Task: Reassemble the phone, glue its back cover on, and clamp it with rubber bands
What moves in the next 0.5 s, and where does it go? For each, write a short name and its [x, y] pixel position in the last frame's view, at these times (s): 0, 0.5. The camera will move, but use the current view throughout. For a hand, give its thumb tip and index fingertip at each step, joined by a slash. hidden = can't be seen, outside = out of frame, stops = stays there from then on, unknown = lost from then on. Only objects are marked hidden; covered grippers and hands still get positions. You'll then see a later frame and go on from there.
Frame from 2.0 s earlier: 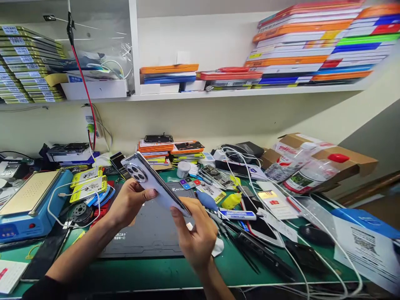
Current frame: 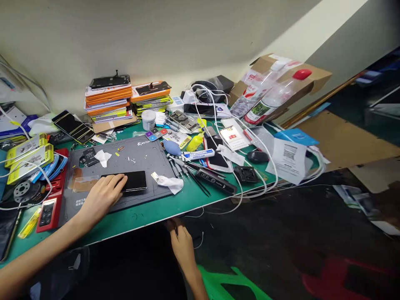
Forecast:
left hand: [119, 189]/[128, 180] [125, 196]/[126, 182]
right hand: [171, 223]/[169, 219] [177, 226]/[173, 229]

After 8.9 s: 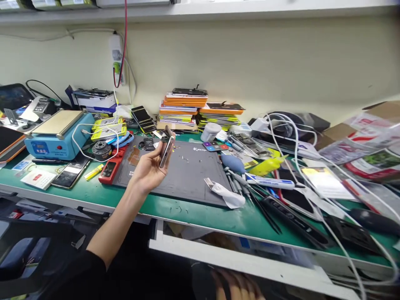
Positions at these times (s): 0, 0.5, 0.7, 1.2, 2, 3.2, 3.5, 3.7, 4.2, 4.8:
silver smartphone with round camera: [166, 152] [172, 149] [176, 153] [150, 196] [136, 202] [137, 206] [146, 214] [144, 209] [136, 207] [142, 212]
white desk drawer: [241, 258] [236, 270] stops
left hand: [161, 147]/[167, 133] [169, 153]/[176, 140] [178, 154]/[181, 150] [156, 195]/[146, 180] [127, 219]/[131, 183] [154, 227]/[147, 190] [157, 244]/[156, 199] [156, 225]/[156, 196] [153, 218]/[150, 192] [170, 221]/[179, 204]

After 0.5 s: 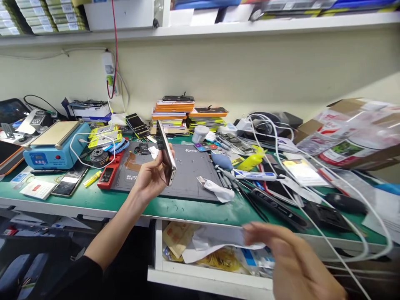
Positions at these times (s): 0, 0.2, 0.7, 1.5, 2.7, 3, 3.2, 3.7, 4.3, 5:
silver smartphone with round camera: [166, 152] [169, 155] [146, 192] [134, 196] [135, 199] [143, 206] [141, 202] [134, 201] [140, 205] [176, 174]
left hand: [163, 156]/[169, 144] [170, 156]/[173, 153] [150, 190]/[143, 181] [127, 207]/[129, 181] [149, 212]/[143, 187] [152, 225]/[151, 195] [151, 212]/[151, 192] [148, 208]/[146, 189] [163, 210]/[170, 197] [170, 171]/[172, 172]

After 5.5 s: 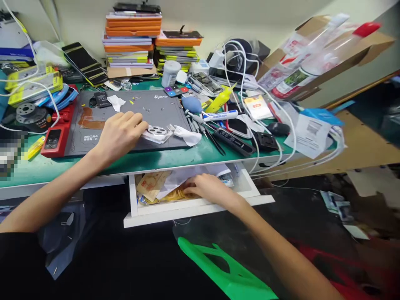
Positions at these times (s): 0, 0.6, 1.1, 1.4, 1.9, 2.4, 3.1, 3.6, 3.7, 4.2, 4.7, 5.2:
silver smartphone with round camera: [149, 133] [110, 134] [102, 129] [85, 134] [98, 138] [102, 143] [102, 145] [100, 148] [104, 150] [117, 160] [100, 172] [112, 176]
yellow rubber band: hidden [196, 187] [218, 163] [210, 139] [177, 145] [169, 142] [146, 151] [150, 149] [138, 153] [132, 165] [130, 150] [149, 160]
left hand: [141, 128]/[143, 131] [114, 125]/[118, 122] [99, 130]/[103, 129] [87, 140]/[99, 125] [95, 135]/[101, 135] [97, 137]/[107, 141] [100, 138]/[109, 136] [96, 142]/[107, 144] [94, 148]/[111, 145] [108, 160]/[117, 152] [87, 168]/[108, 163] [108, 176]/[122, 171]
right hand: [187, 188]/[185, 190] [199, 181]/[201, 181] [220, 161]/[218, 158] [217, 151]/[218, 148] [179, 140]/[176, 143] [170, 136]/[171, 143] [150, 145]/[142, 147] [142, 141]/[152, 143] [133, 142]/[146, 147] [119, 153]/[138, 170] [158, 144]/[155, 156] [140, 182]/[133, 135]

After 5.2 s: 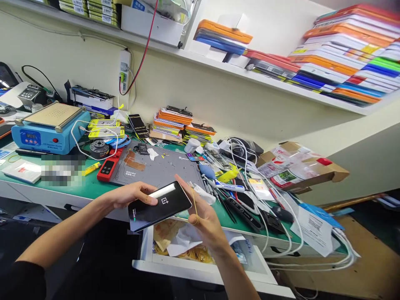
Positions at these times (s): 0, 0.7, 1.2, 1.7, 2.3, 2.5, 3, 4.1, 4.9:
silver smartphone with round camera: [160, 206] [157, 188] [148, 184] [162, 214] [169, 252] [163, 240] [127, 183] [145, 194] [128, 193]
yellow rubber band: [194, 203] [155, 201] [160, 190] [187, 223] [175, 202] [148, 218] [136, 197] [151, 200] [136, 196]
left hand: [160, 204]/[164, 204] [160, 185]/[160, 183] [148, 187]/[147, 181] [150, 211]/[153, 211] [140, 233]/[159, 251] [144, 229]/[156, 234] [126, 181]/[129, 179] [129, 202]/[129, 192] [123, 184]/[127, 185]
right hand: [190, 216]/[179, 180] [155, 242]/[144, 254] [220, 216]/[198, 194] [171, 240]/[171, 194] [166, 187]/[147, 180] [144, 202]/[134, 200] [156, 238]/[135, 237] [141, 218]/[145, 178] [161, 213]/[148, 182]

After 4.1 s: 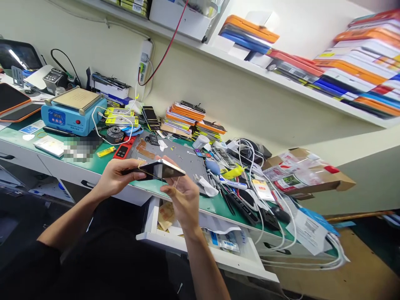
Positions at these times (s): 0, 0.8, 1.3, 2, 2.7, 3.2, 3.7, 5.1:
silver smartphone with round camera: [161, 170] [144, 170] [149, 173] [153, 176] [167, 176] [162, 173] [161, 180] [163, 187]
yellow rubber band: [168, 174] [153, 172] [154, 177] [164, 177] [172, 177] [168, 174] [166, 192] [162, 190]
left hand: [146, 176]/[146, 168] [142, 161]/[143, 164] [149, 170]/[148, 168] [152, 171]/[146, 172] [168, 180]/[165, 165] [160, 171]/[149, 164] [153, 179]/[158, 173] unknown
right hand: [160, 185]/[162, 157] [175, 185]/[162, 162] [175, 200]/[169, 175] unknown

